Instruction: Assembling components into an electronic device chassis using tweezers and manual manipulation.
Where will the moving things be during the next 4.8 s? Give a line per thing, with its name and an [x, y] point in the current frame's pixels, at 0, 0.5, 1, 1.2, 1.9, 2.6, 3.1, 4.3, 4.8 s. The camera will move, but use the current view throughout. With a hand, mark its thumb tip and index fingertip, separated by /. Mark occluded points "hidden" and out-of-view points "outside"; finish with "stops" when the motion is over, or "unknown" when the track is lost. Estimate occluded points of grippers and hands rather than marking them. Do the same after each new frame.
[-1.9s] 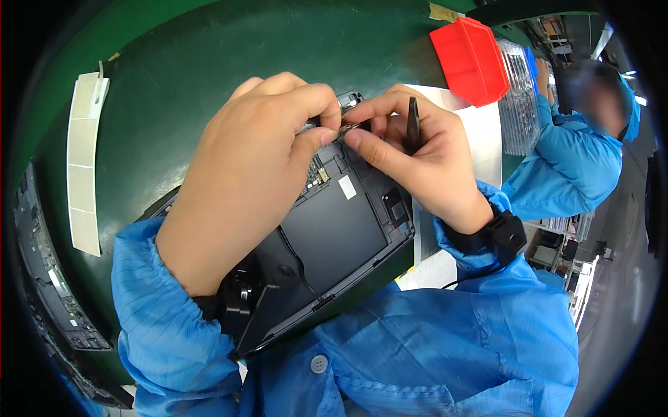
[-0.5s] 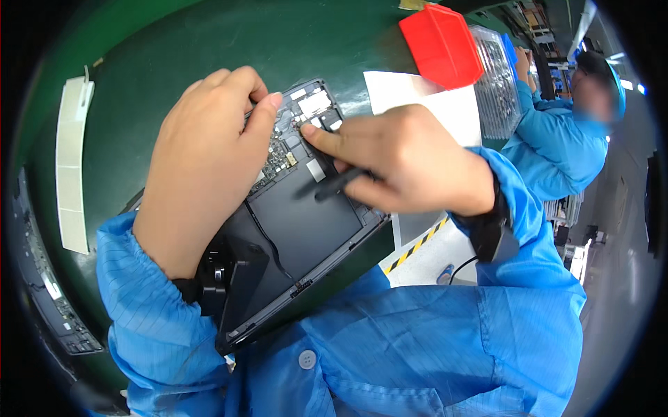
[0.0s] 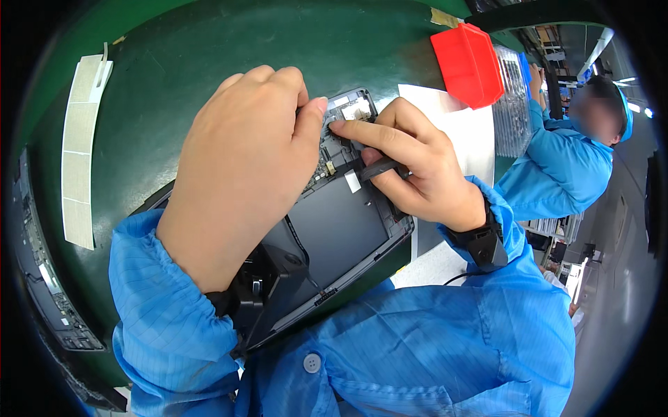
black tweezers: [382, 167] [375, 169] [390, 110] [381, 102] [382, 104] [375, 90] [375, 158] outside hidden
dark gray tablet chassis: [303, 214] [309, 208] [310, 207] [309, 206] [309, 210] [309, 223] [338, 277] hidden outside
left hand: [312, 104]/[289, 104] [309, 108]/[288, 106] [309, 104]/[289, 106] [307, 103]/[286, 104] [310, 102]/[289, 104] [306, 101]/[286, 105] [194, 342]/[146, 291] [235, 274]/[157, 273] [208, 247]/[145, 203]
right hand: [378, 162]/[342, 129] [367, 157]/[346, 121] [339, 142]/[353, 103] [333, 139]/[348, 101] [343, 131]/[347, 109] [334, 124]/[340, 108] [375, 171]/[373, 150] outside outside

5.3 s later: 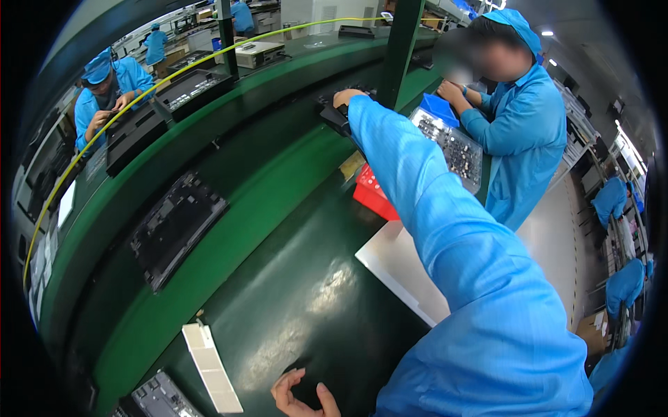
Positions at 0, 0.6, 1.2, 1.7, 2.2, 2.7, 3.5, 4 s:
black tweezers: hidden hidden hidden hidden hidden hidden [450, 256] [441, 266]
dark gray tablet chassis: [339, 112] [342, 105] [302, 107] [342, 369] [321, 374] [313, 368] [331, 362] [339, 352]
left hand: [320, 386]/[287, 373] [318, 384]/[292, 367] [312, 380]/[288, 364] outside/[299, 369] outside/[287, 411] outside/[291, 401] [284, 409]/[263, 397] [298, 415]/[247, 406]
right hand: [338, 107]/[340, 104] [339, 119]/[339, 116] [314, 122]/[314, 118] [380, 389]/[379, 379] unknown

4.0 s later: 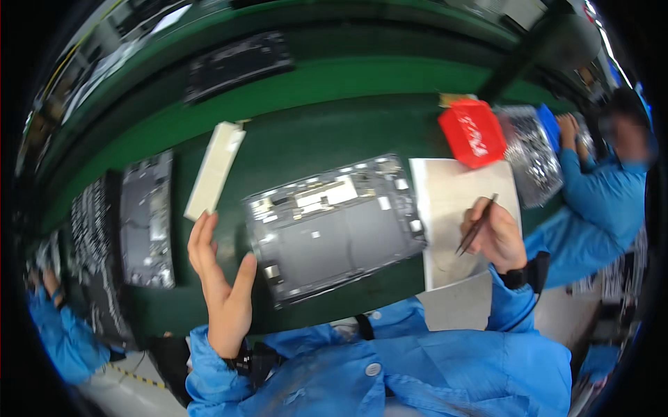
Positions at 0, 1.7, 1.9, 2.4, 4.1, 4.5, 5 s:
black tweezers: [477, 224] [265, 100] [271, 95] [301, 142] [289, 174] stops
narrow silver tape strip: hidden [241, 130] [242, 124] [271, 183] [260, 223] stops
left hand: [246, 259]/[212, 214] [246, 164]/[229, 141] [247, 164]/[229, 140] [237, 247]/[235, 215] [252, 244]/[257, 243] [257, 247]/[258, 241] [254, 245]/[260, 233]
right hand: [501, 206]/[473, 215] [256, 107]/[265, 98] [257, 103]/[266, 95] [298, 136]/[299, 136] [282, 177]/[286, 167] [286, 188]/[285, 167] [286, 180]/[286, 164]

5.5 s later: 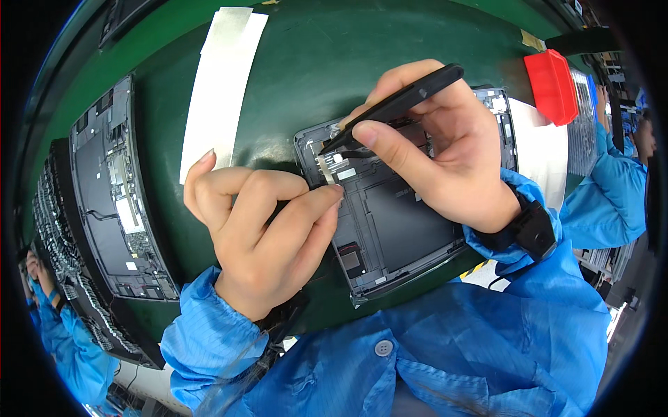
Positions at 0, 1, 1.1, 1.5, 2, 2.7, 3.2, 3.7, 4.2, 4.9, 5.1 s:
black tweezers: [390, 108] [395, 128] [391, 129] [364, 94] [345, 86] [405, 128] [402, 146] [400, 152] [406, 138] [415, 136] [482, 122]
narrow silver tape strip: [327, 173] [324, 170] [322, 168] hidden hidden [327, 170] [324, 171] [322, 174] [322, 171] [324, 168] [313, 176]
left hand: [314, 205]/[326, 196] [316, 198]/[320, 194] [316, 198]/[320, 194] [296, 191]/[293, 189] [303, 177]/[298, 176] [318, 195]/[319, 190] [315, 201]/[320, 194] [312, 209]/[317, 196] [308, 203]/[312, 192] [306, 204]/[302, 188] [311, 208]/[306, 195]
right hand: [366, 138]/[370, 94] [365, 147]/[371, 106] [364, 150]/[364, 113] [338, 124]/[344, 99] [321, 119]/[340, 95] [378, 145]/[395, 118] [378, 164]/[396, 131] [371, 164]/[385, 134] [371, 153]/[381, 130] [384, 142]/[387, 121] [440, 138]/[440, 115]

